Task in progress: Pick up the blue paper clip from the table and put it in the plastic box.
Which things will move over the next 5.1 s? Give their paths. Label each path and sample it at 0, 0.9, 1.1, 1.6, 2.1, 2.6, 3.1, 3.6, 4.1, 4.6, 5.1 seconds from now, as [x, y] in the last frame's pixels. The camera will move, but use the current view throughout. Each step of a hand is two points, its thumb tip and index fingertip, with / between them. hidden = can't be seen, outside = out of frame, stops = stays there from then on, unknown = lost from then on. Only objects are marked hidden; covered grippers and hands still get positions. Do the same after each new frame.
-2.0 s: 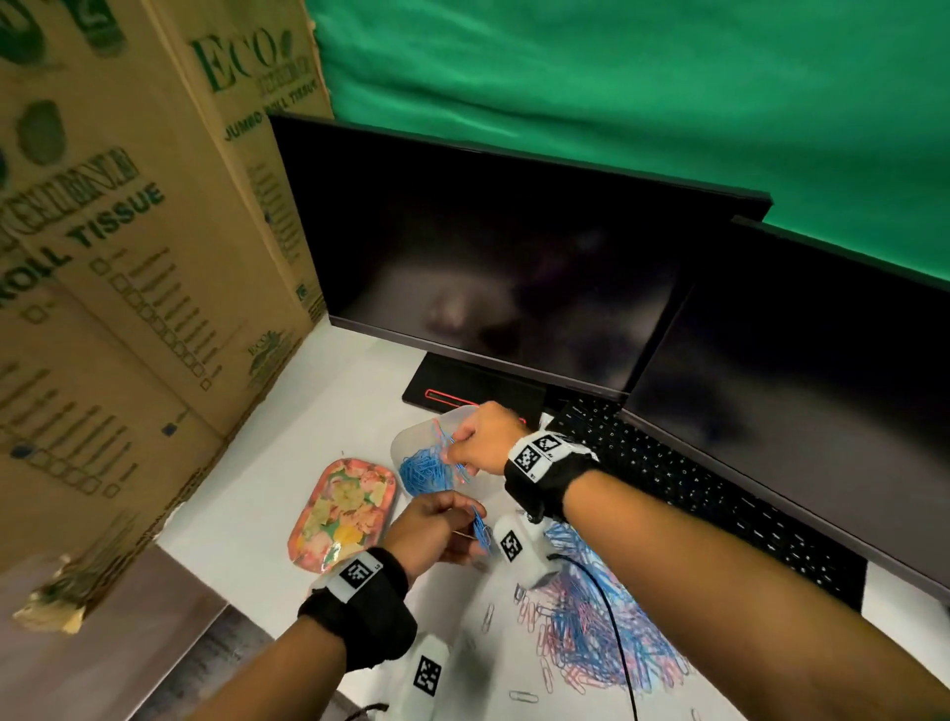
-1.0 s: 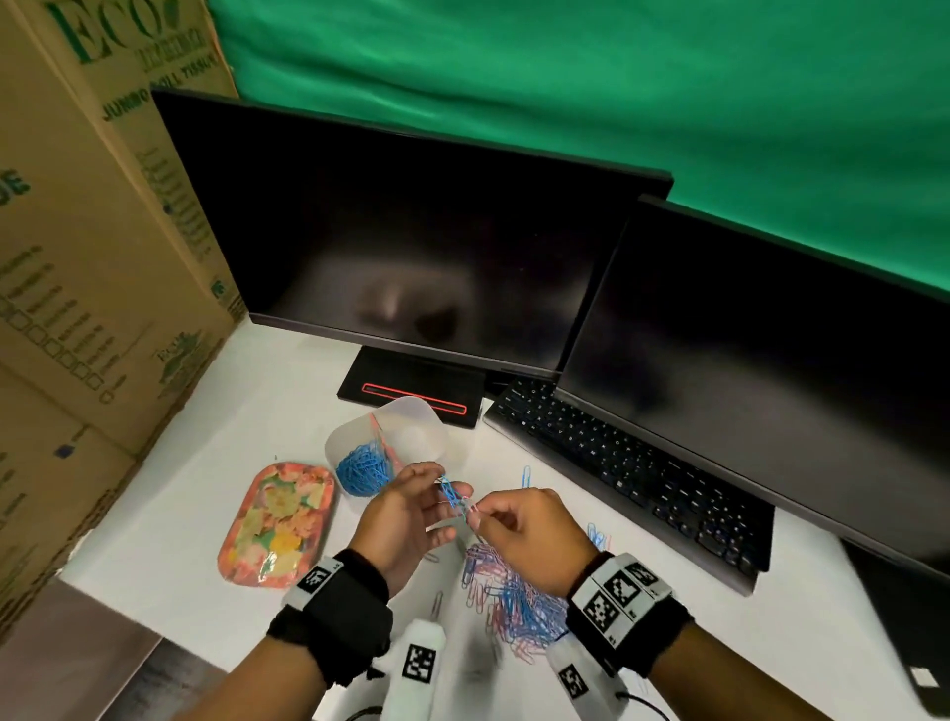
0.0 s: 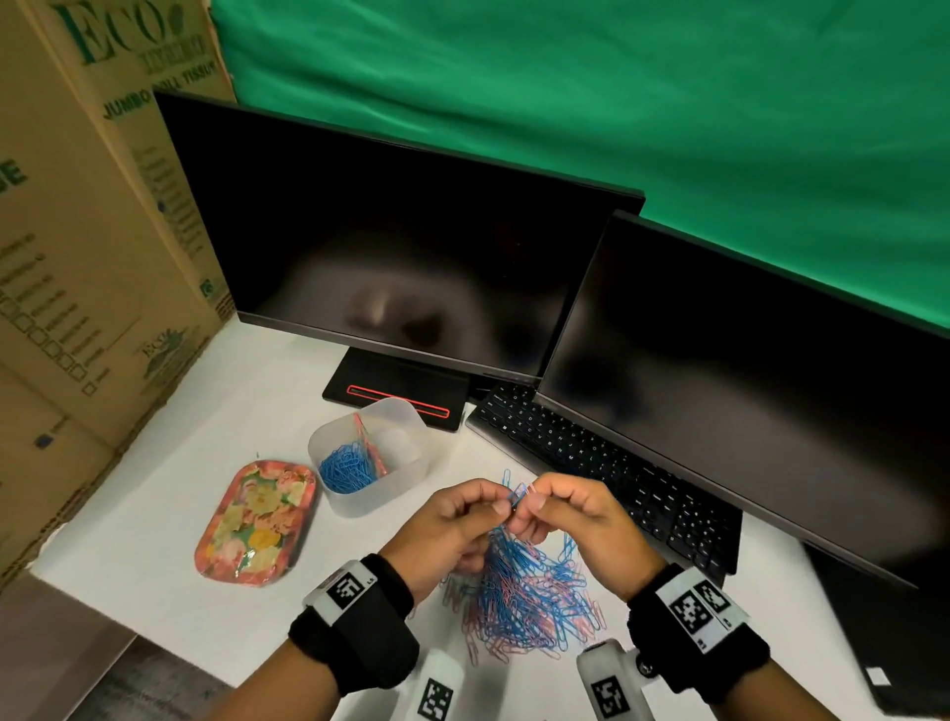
small bunch of blue paper clips: [514, 501] [531, 494] [524, 503] [511, 509] [506, 504] [499, 511] [528, 504] [540, 497] [546, 519] [460, 463] hidden
left hand: [504, 504]/[514, 506] [509, 492]/[493, 477] [505, 504]/[504, 486] [502, 490]/[509, 483] [493, 490]/[509, 484] [487, 491]/[500, 488] [506, 495]/[523, 494] [519, 487]/[527, 487] [532, 490]/[536, 497] [502, 469]/[513, 464] [363, 436]/[387, 442]
right hand: [529, 498]/[516, 522] [517, 504]/[519, 523] [518, 517]/[519, 534] [520, 512]/[528, 536] [527, 519]/[529, 534] [539, 533]/[541, 551] [555, 512]/[557, 535] [546, 508]/[555, 531] [553, 513]/[575, 533] [548, 555]/[562, 576] [554, 571]/[562, 590]

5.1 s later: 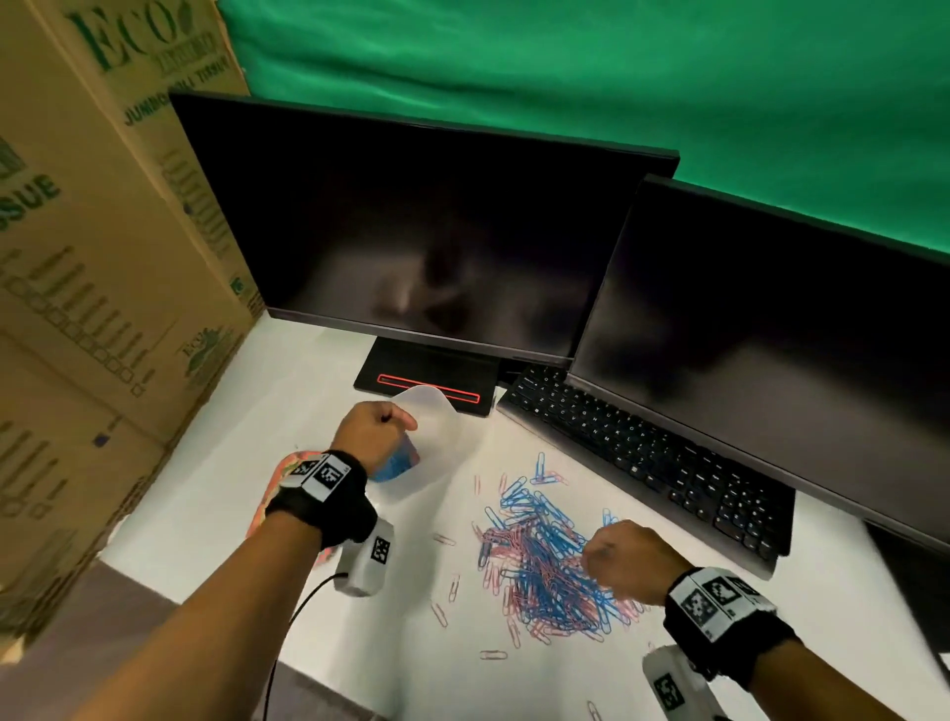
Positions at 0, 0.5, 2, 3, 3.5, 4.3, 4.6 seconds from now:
left hand: [394, 425]/[418, 430] [398, 419]/[387, 423] [550, 513]/[557, 515] [507, 493]/[506, 479] [500, 493]/[508, 495] [489, 473]/[496, 477] [502, 487]/[490, 481]
right hand: [593, 556]/[602, 573] [597, 551]/[603, 571] [556, 514]/[552, 505] [558, 509]/[555, 505] [564, 498]/[556, 485] [538, 505]/[539, 497] [546, 505]/[543, 510]

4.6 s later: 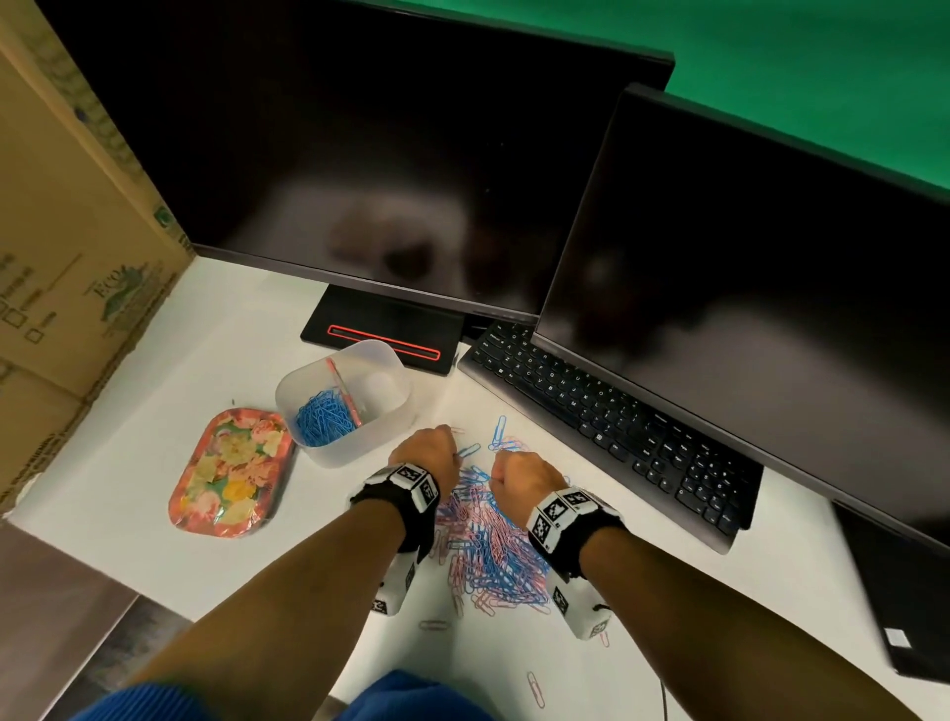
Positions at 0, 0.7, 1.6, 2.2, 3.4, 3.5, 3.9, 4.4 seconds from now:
small bunch of blue paper clips: hidden [357, 426] [309, 417] hidden hidden hidden hidden hidden
left hand: [457, 452]/[446, 444] [363, 410]/[377, 393] [292, 386]/[311, 379] [437, 506]/[423, 505] [387, 466]/[393, 470] [389, 461]/[394, 468] [407, 446]/[416, 457] [446, 496]/[444, 494]
right hand: [502, 472]/[499, 477] [416, 423]/[415, 431] [416, 399]/[397, 404] [496, 529]/[490, 534] [438, 487]/[433, 462] [436, 493]/[435, 464] [441, 457]/[429, 455] [541, 479]/[524, 479]

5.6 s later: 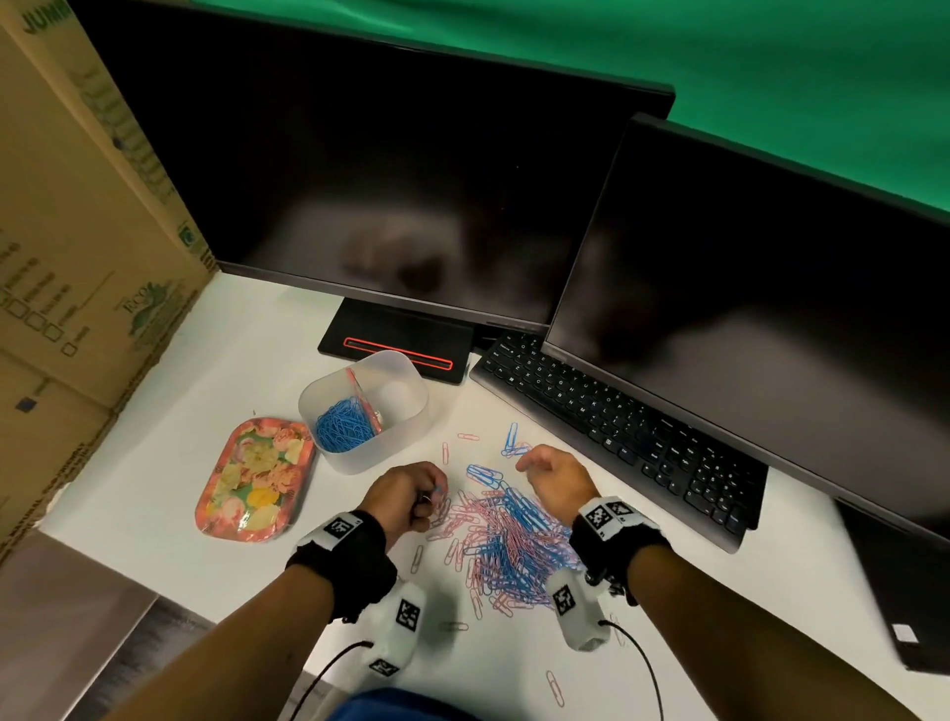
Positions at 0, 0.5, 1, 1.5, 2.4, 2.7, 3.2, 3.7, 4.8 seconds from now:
small bunch of blue paper clips: hidden hidden hidden [471, 458] hidden hidden [447, 469] hidden [450, 476]
left hand: [424, 493]/[442, 494] [457, 457]/[473, 458] [479, 471]/[476, 469] [465, 470]/[474, 458] [479, 470]/[482, 467] [464, 474]/[465, 476] [454, 454]/[464, 455] [505, 495]/[516, 487] [458, 444]/[464, 455]
right hand: [536, 474]/[517, 475] [526, 448]/[526, 448] [515, 488]/[523, 476] [532, 483]/[520, 481] [515, 486]/[513, 480] [521, 490]/[518, 495] [536, 461]/[535, 460] [531, 438]/[507, 424] [523, 444]/[536, 469]

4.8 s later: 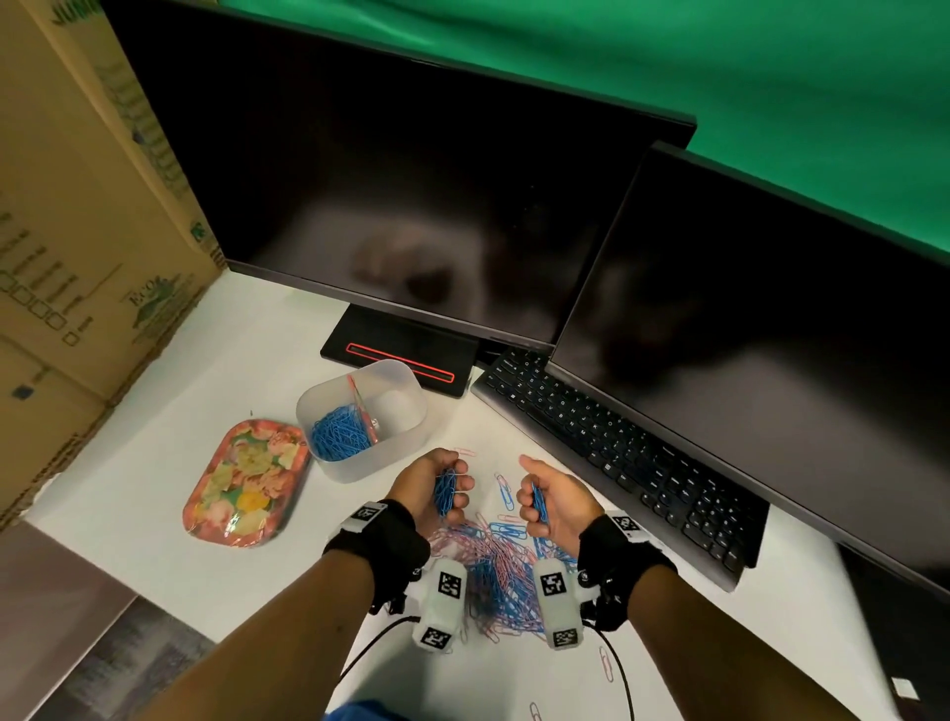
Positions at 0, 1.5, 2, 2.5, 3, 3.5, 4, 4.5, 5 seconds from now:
left hand: [455, 459]/[460, 472] [317, 368]/[322, 379] [373, 426]/[381, 428] [468, 534]/[479, 529] [453, 519]/[442, 516] [453, 507]/[462, 510] [468, 540]/[481, 534] [476, 543]/[478, 542] [472, 530]/[486, 529]
right hand: [521, 464]/[532, 491] [340, 403]/[347, 412] [439, 422]/[423, 408] [566, 574]/[543, 586] [575, 596]/[555, 592] [494, 594]/[495, 561] [526, 566]/[512, 569] [550, 566]/[538, 549] [561, 560]/[548, 534]

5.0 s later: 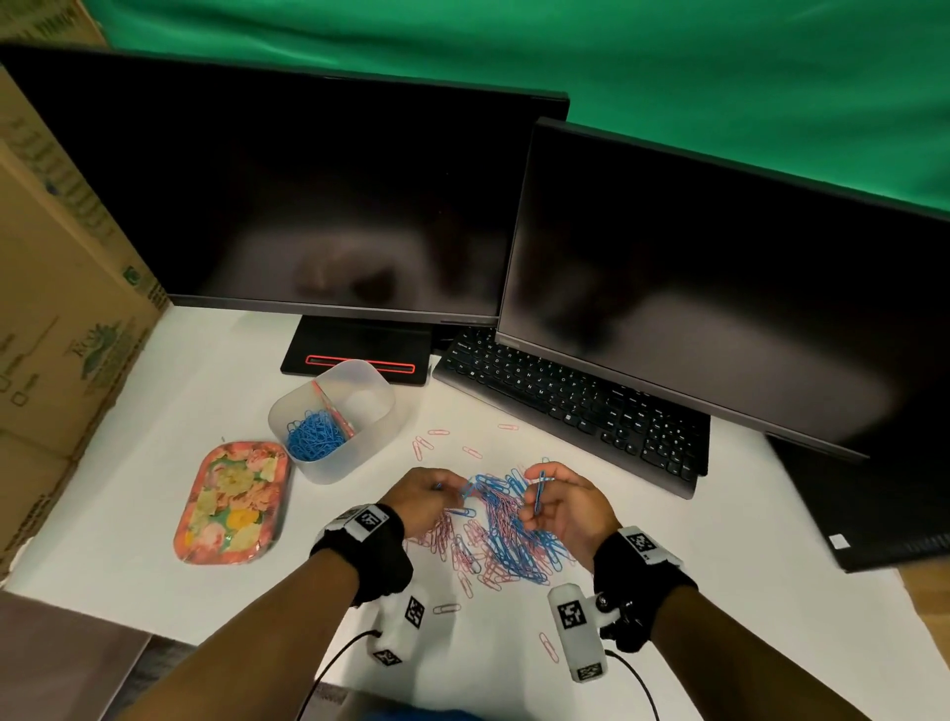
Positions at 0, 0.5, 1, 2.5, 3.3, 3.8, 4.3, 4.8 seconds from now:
small bunch of blue paper clips: hidden [436, 480] hidden hidden [427, 465] [312, 429] hidden hidden
left hand: [458, 496]/[470, 493] [441, 464]/[450, 470] [460, 469]/[473, 485] [474, 473]/[481, 485] [414, 431]/[441, 434] [282, 379]/[305, 390] [463, 483]/[478, 482] [487, 536]/[502, 524]
right hand: [541, 501]/[525, 481] [552, 496]/[531, 491] [568, 492]/[559, 487] [555, 507]/[548, 505] [428, 438]/[415, 420] [541, 448]/[527, 443] [537, 573]/[520, 542] [532, 531]/[533, 538]

